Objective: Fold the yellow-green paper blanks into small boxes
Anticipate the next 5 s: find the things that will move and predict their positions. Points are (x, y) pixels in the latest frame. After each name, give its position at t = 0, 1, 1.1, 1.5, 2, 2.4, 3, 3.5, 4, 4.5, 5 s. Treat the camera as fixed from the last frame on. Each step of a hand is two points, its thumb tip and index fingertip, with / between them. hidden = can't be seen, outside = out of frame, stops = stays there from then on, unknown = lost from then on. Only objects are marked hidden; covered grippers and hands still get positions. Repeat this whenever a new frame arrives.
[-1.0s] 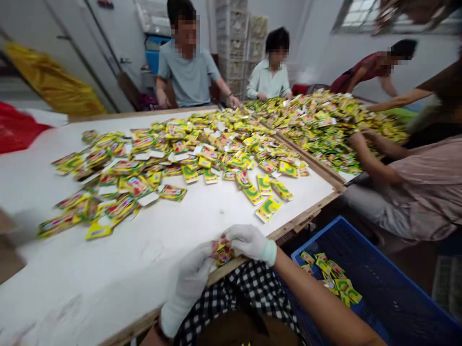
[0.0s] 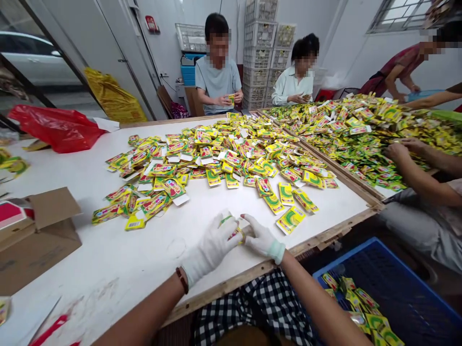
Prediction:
yellow-green paper box: (237, 233) (233, 257) (233, 258) (232, 261) (227, 264) (343, 276) hidden hidden hidden hidden hidden
yellow-green paper box: (174, 190) (174, 190) (174, 190) (174, 190) (174, 190) (171, 191) (234, 242) (229, 260) (228, 263) (229, 264) (361, 286)
left hand: (230, 237)/(238, 233) (229, 243)/(226, 228) (226, 245)/(226, 239) (225, 244)/(226, 245) (217, 253)/(224, 249) (175, 192)/(182, 189) (230, 244)/(223, 234) (224, 249)/(226, 246) (223, 248)/(228, 247) (221, 269)/(231, 259) (161, 214)/(152, 201)
right hand: (245, 241)/(243, 217) (242, 240)/(238, 232) (239, 243)/(233, 239) (238, 242)/(232, 244) (240, 248)/(235, 247) (325, 239)/(321, 228) (233, 250)/(231, 237) (236, 247)/(230, 243) (233, 243)/(229, 245) (242, 259)/(233, 256) (334, 247)/(331, 237)

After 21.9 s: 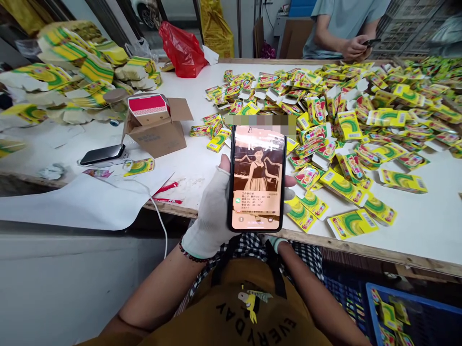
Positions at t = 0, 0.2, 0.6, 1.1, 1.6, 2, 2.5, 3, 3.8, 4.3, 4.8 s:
black smartphone: hidden (258, 174) (257, 172) (258, 178) (260, 181) (263, 186) (264, 187) (265, 189) (259, 184) (267, 192) (273, 162)

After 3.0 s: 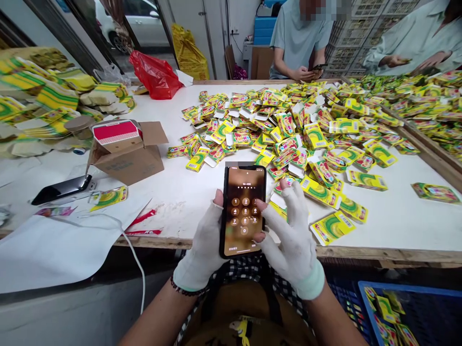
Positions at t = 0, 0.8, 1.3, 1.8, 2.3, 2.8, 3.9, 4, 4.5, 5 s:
black smartphone: (243, 211) (237, 208) (244, 217) (249, 182) (238, 168) (239, 167) stops
left hand: (221, 195)/(254, 192) (213, 191)/(249, 188) (223, 198)/(255, 195) (229, 164)/(266, 167) (223, 155)/(248, 151) (223, 154)/(245, 150) (224, 155)/(244, 150) stops
right hand: (257, 231)/(256, 204) (266, 231)/(263, 202) (237, 219)/(240, 182) (272, 201)/(285, 170) (254, 167)/(259, 151) (247, 161)/(253, 147) (254, 162)/(255, 148) stops

